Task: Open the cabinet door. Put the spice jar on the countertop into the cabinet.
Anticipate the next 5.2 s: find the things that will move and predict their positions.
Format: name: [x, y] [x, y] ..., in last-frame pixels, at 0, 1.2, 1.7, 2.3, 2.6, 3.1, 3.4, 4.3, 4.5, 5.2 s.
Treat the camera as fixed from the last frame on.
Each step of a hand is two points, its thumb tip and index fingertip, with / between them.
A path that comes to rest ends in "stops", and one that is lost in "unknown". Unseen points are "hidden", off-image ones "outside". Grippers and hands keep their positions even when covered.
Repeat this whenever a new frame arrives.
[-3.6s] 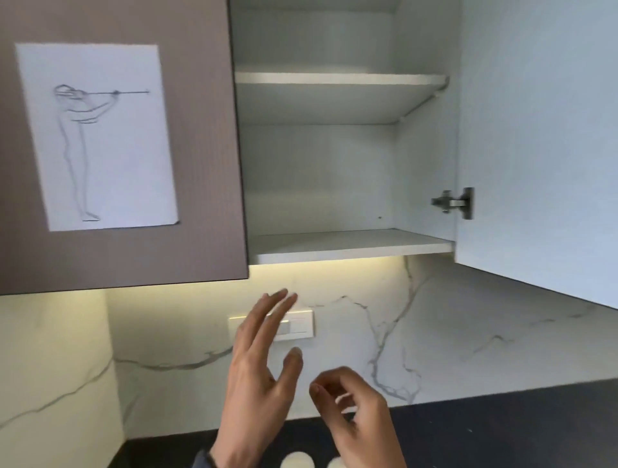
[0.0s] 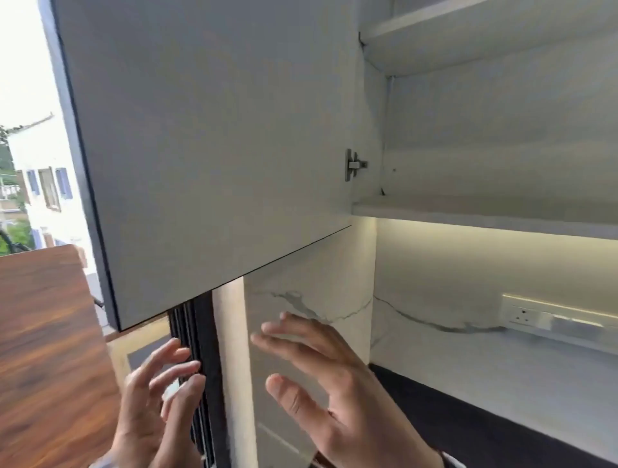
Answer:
steel-lidded glass jar of fennel: hidden outside outside [515, 409] [519, 277] [494, 157] [453, 169] [439, 176] [431, 175] [407, 174]
steel-lidded glass jar of black pepper: hidden outside outside outside outside [590, 168] [531, 171] [490, 177] [474, 175] [437, 173]
left hand: [206, 373]/[182, 342] outside outside [536, 421]/[504, 358] [525, 277]/[499, 226] [510, 127]/[479, 110] [476, 142]/[455, 133] [446, 163]/[441, 148] [435, 164]/[430, 151] [410, 164]/[404, 152]
right hand: [268, 387]/[244, 340] outside outside outside outside [568, 122]/[578, 115] [500, 139]/[525, 136] [500, 159]/[492, 146] [483, 156]/[475, 148] [443, 166]/[433, 157]

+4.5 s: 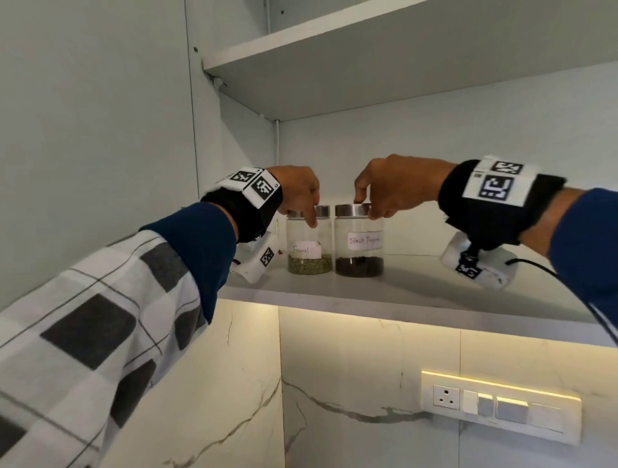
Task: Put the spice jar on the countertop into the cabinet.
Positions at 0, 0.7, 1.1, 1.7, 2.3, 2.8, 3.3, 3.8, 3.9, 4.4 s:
steel-lidded glass jar of fennel: [310, 240] [295, 233] [286, 233] stops
steel-lidded glass jar of black pepper: [359, 240] [330, 233] [318, 231] stops
left hand: [318, 224]/[314, 207] [301, 220]/[296, 206] [289, 223]/[288, 205] [294, 199]/[290, 177] [519, 314]/[497, 285] outside outside unknown
right hand: [369, 215]/[359, 205] [336, 223]/[327, 211] [330, 220]/[325, 214] [339, 203]/[319, 187] [549, 296]/[502, 212] outside unknown

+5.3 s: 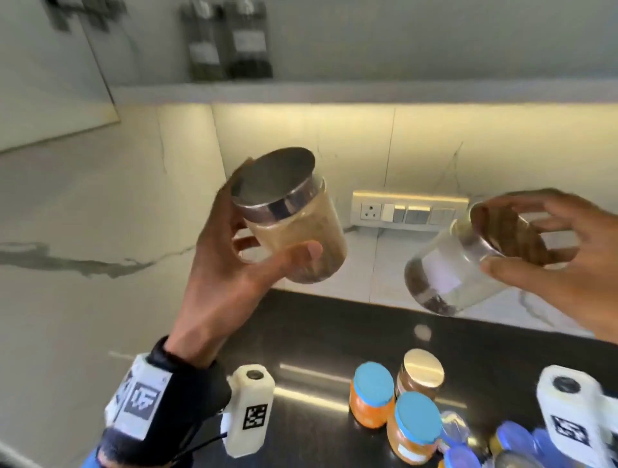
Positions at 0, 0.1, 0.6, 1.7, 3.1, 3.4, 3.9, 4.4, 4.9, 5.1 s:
steel-lidded glass jar of brown powder: [290, 215] [260, 154] outside [170, 15] [180, 31] stops
steel-lidded glass jar of cloves: [468, 261] [457, 216] outside [263, 15] [229, 30] stops
left hand: [315, 252]/[262, 168] [298, 200]/[212, 80] outside outside outside/[183, 4] outside/[182, 0] outside outside [386, 369]/[391, 356] [398, 411]/[403, 396]
right hand: [488, 273]/[484, 206] [497, 223]/[478, 138] outside outside [248, 10]/outside [240, 15]/outside [241, 19]/outside [302, 17]/outside [482, 381]/[479, 348] [488, 444]/[489, 414]

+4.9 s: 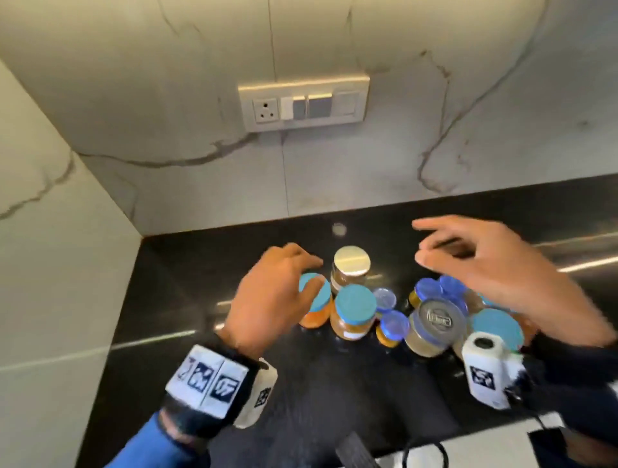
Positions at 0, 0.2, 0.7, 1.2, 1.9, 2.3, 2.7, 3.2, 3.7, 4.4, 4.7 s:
steel-lidded glass jar of cinnamon: [351, 267] [351, 267] [356, 265] [355, 266] [358, 251] [370, 243] [328, 220] [306, 187] [233, 55] hidden outside
left hand: [323, 280]/[325, 264] [341, 311]/[342, 296] [366, 278]/[356, 248] [366, 280]/[361, 246] [376, 268]/[364, 223] [401, 269]/[378, 210] [366, 226]/[319, 166] [299, 238]/[266, 183] [181, 96]/[126, 10] outside outside
right hand: [416, 260]/[408, 229] [419, 307]/[416, 282] [456, 340]/[459, 306] [488, 352]/[502, 313] [452, 331]/[464, 294] [365, 302]/[397, 234] [328, 266]/[365, 173] [324, 214]/[348, 121] [204, 53]/outside unknown

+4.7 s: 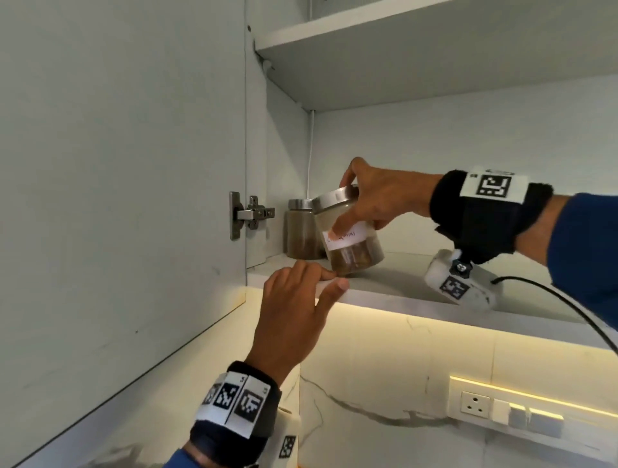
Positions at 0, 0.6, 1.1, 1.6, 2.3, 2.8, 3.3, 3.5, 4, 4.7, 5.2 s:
steel-lidded glass jar of cinnamon: [348, 231] [321, 232] [321, 234] [319, 234] [320, 233] [320, 233] hidden hidden hidden hidden hidden
left hand: [344, 282]/[335, 286] [341, 285]/[333, 283] [342, 284]/[333, 283] [340, 285]/[333, 285] [343, 285]/[334, 286] outside/[499, 456] outside outside outside outside outside
right hand: [330, 231]/[340, 190] [302, 221]/[321, 200] [308, 229]/[325, 203] [302, 228]/[324, 192] [429, 227]/[440, 188] outside unknown

